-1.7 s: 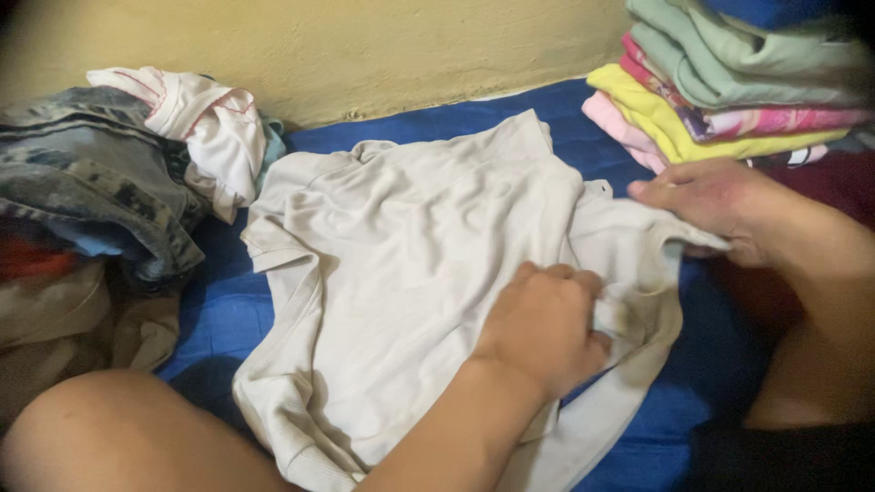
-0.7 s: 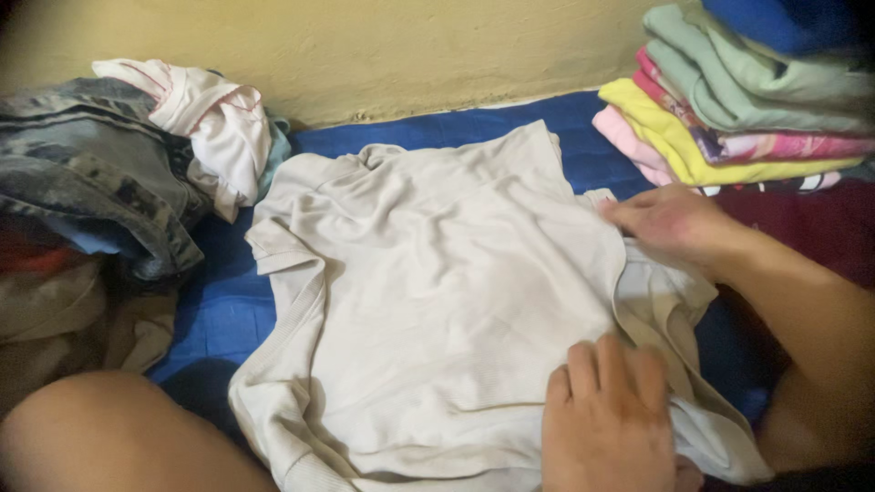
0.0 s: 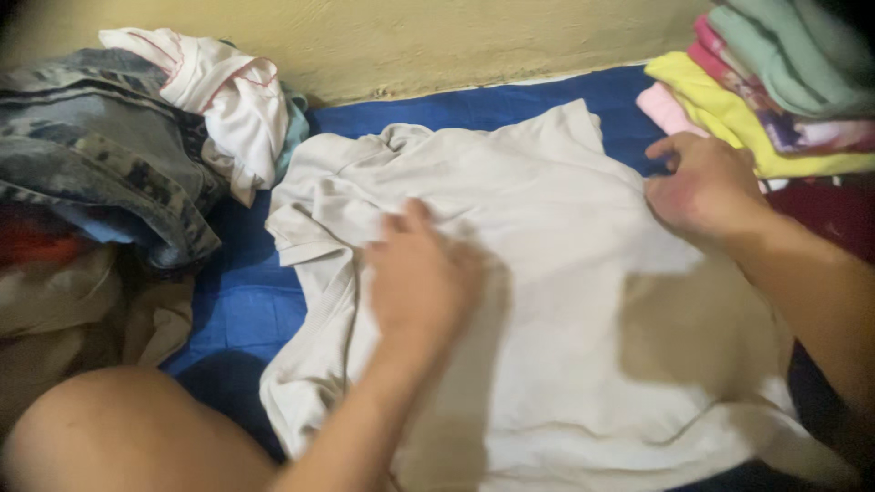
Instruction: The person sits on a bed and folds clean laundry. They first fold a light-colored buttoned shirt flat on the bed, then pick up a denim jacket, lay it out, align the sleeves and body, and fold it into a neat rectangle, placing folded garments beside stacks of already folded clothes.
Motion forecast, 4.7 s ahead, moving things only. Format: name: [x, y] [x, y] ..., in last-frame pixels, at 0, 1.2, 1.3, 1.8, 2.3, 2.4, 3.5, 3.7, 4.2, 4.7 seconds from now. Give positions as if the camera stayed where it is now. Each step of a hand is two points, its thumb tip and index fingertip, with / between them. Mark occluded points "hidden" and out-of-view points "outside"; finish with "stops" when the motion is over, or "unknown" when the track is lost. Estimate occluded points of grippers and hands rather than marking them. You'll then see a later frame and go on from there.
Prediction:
light-colored buttoned shirt: [499, 301] [479, 299] [481, 298] [497, 292] [491, 286] [491, 291] [481, 290] [478, 270] [476, 240] [484, 243]
left hand: [474, 241]/[427, 211] [371, 295]/[342, 265] [340, 309]/[289, 275] [420, 347]/[410, 304] [478, 411]/[464, 353] [516, 433]/[501, 404] [386, 360]/[402, 357] [381, 277]/[411, 267] [502, 319]/[492, 269] [511, 367]/[483, 289]
right hand: [655, 185]/[657, 154] [588, 260]/[579, 213] [628, 243]/[625, 196] outside/[493, 448] [535, 462]/[529, 418] [545, 479]/[538, 450] [829, 325]/[772, 304] [758, 198]/[734, 165] [663, 258]/[679, 247] [804, 291]/[748, 255]

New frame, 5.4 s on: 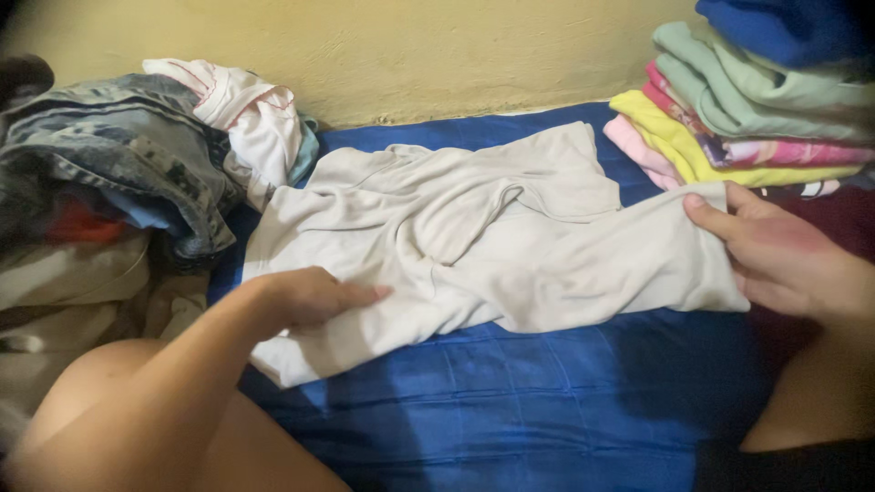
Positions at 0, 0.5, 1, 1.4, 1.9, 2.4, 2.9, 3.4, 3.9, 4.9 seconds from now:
light-colored buttoned shirt: [472, 246] [463, 241] [458, 246] [451, 231] [449, 237] [453, 240] [450, 239] [452, 235] [443, 234] [453, 241]
left hand: [381, 292]/[335, 306] [341, 284]/[281, 284] [332, 285]/[345, 275] [289, 279]/[260, 284] [376, 269]/[366, 241] [369, 257]/[350, 250] [363, 253]/[364, 257] [339, 241]/[337, 243] [369, 241]/[369, 236] [358, 268]/[354, 248]
right hand: [690, 202]/[670, 197] [663, 214]/[649, 218] [661, 196]/[646, 190] [639, 212]/[667, 190] [554, 221]/[544, 205] [546, 212]/[546, 191] [529, 199]/[541, 176] [578, 152]/[587, 143] [495, 221]/[456, 193] [606, 207]/[610, 191]

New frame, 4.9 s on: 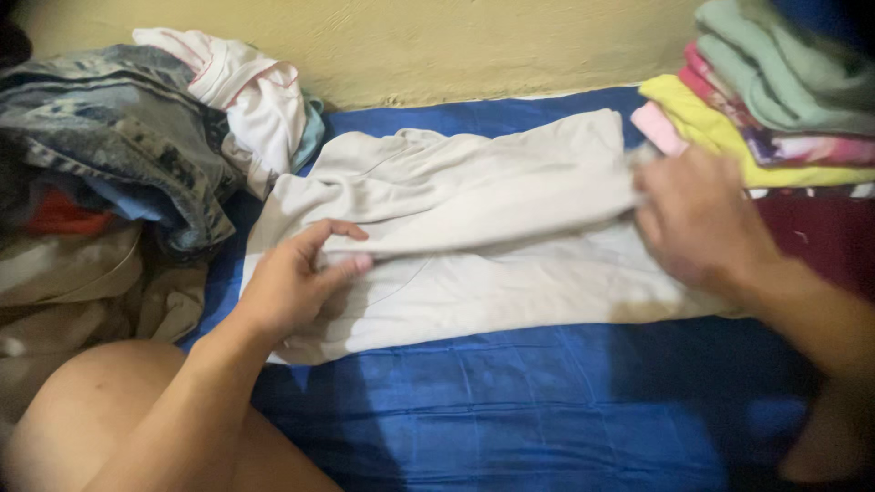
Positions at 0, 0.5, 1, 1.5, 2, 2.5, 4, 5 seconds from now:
light-colored buttoned shirt: [472, 239] [482, 242] [482, 239] [489, 238] [488, 271] [488, 284] [487, 261] [510, 300]
left hand: [369, 265]/[364, 243] [313, 282]/[321, 258] [309, 325]/[307, 306] [380, 324]/[427, 268] [315, 391]/[430, 347] [438, 295]/[417, 262] [388, 43]/[377, 36] [386, 219]/[368, 232]
right hand: [641, 208]/[646, 191] [680, 239]/[672, 217] [717, 274]/[704, 260] [662, 280]/[564, 238] [729, 317]/[607, 315] [551, 279]/[541, 230] [623, 142]/[632, 123] [611, 238]/[611, 224]

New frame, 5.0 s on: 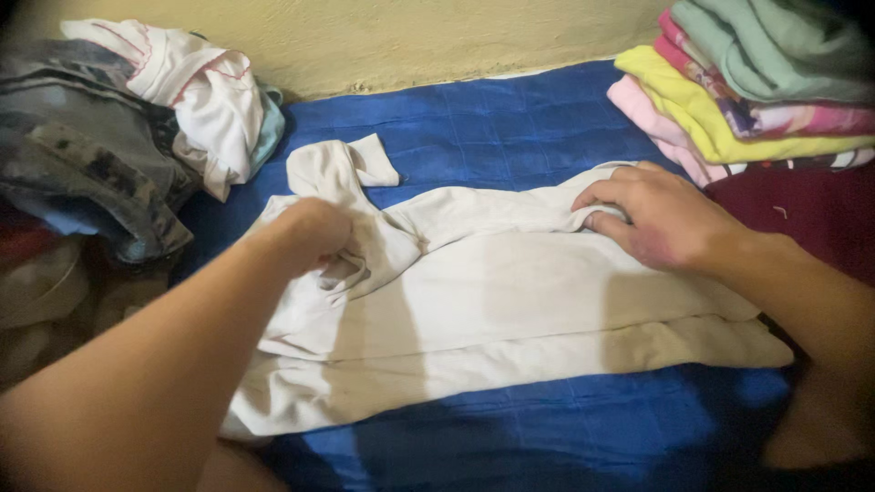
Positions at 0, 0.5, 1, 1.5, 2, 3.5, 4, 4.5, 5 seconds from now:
light-colored buttoned shirt: [485, 294] [473, 300] [476, 298] [479, 296] [481, 293] [462, 289] [465, 283] [452, 291] [461, 291]
left hand: [356, 217]/[340, 232] [223, 154]/[286, 151] [317, 202]/[274, 205] [265, 171]/[299, 179] [269, 185]/[256, 194] [438, 210]/[442, 181] [299, 197]/[304, 213] [317, 229]/[311, 263] [308, 281]/[277, 247]
right hand: [582, 225]/[582, 210] [638, 261]/[616, 244] [597, 192]/[599, 171] [635, 146]/[638, 155] [585, 176]/[594, 169] [469, 211]/[436, 193] [466, 263]/[452, 252] [454, 267]/[453, 240] [462, 262]/[471, 245]

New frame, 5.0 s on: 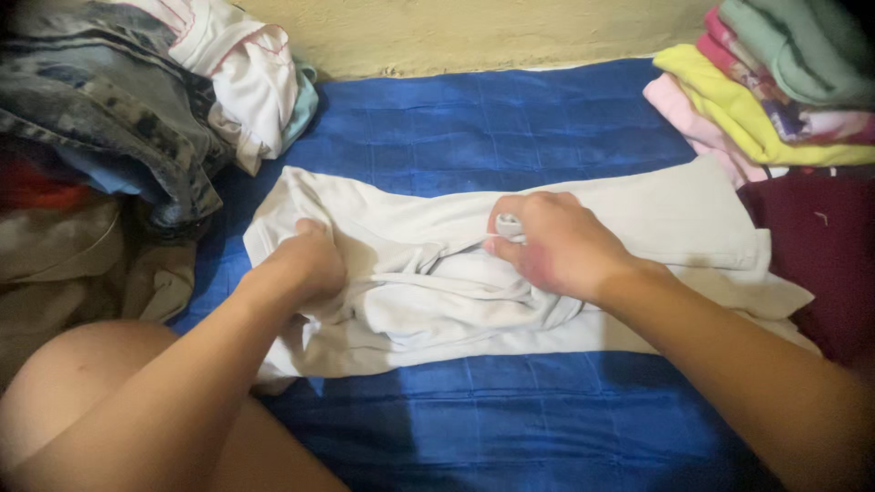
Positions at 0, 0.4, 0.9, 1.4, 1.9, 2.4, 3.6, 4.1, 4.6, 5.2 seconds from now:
light-colored buttoned shirt: [479, 276] [510, 296] [522, 266] [502, 265] [504, 271] [507, 266] [500, 268] [511, 269] [498, 266] [493, 265]
left hand: [324, 257]/[293, 221] [537, 278]/[509, 198] [431, 246]/[400, 241] [399, 219]/[375, 226] [357, 199]/[366, 226] [415, 209]/[380, 179] [341, 187]/[284, 194] [287, 212]/[232, 212] [539, 264]/[499, 217] [541, 278]/[522, 228]
right hand: [484, 246]/[493, 230] [603, 82]/[593, 47] [713, 126]/[669, 60] [655, 199]/[655, 187] [656, 175]/[634, 171] [684, 249]/[707, 217] [604, 223]/[621, 191] [623, 233]/[653, 198] [663, 232]/[758, 220] [649, 243]/[693, 222]

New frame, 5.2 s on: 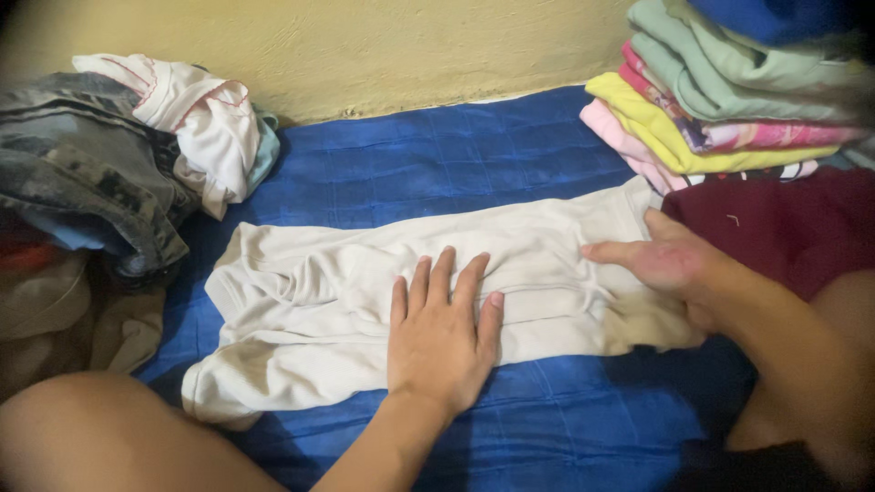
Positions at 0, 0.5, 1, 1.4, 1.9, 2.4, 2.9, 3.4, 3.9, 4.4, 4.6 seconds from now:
light-colored buttoned shirt: [458, 287] [511, 265] [421, 305] [419, 271] [433, 284] [499, 316] [492, 318] [483, 320] [475, 321] [489, 319] [491, 319]
left hand: [497, 295]/[479, 251] [624, 291]/[572, 247] [338, 171]/[414, 190] [332, 216]/[348, 224] [374, 300]/[361, 283] [450, 239]/[392, 204] [405, 216]/[396, 233] [420, 279]/[360, 285] [422, 295]/[396, 306] [421, 339]/[392, 370] [368, 346]/[323, 335]
right hand: [597, 256]/[638, 235] [671, 126]/[695, 77] [365, 263]/[345, 188] [537, 231]/[533, 236] [485, 245]/[481, 238] [551, 258]/[525, 218] [500, 273]/[496, 252] [490, 290]/[483, 258] [481, 251]/[485, 250] [466, 325]/[465, 316] [536, 242]/[559, 211]

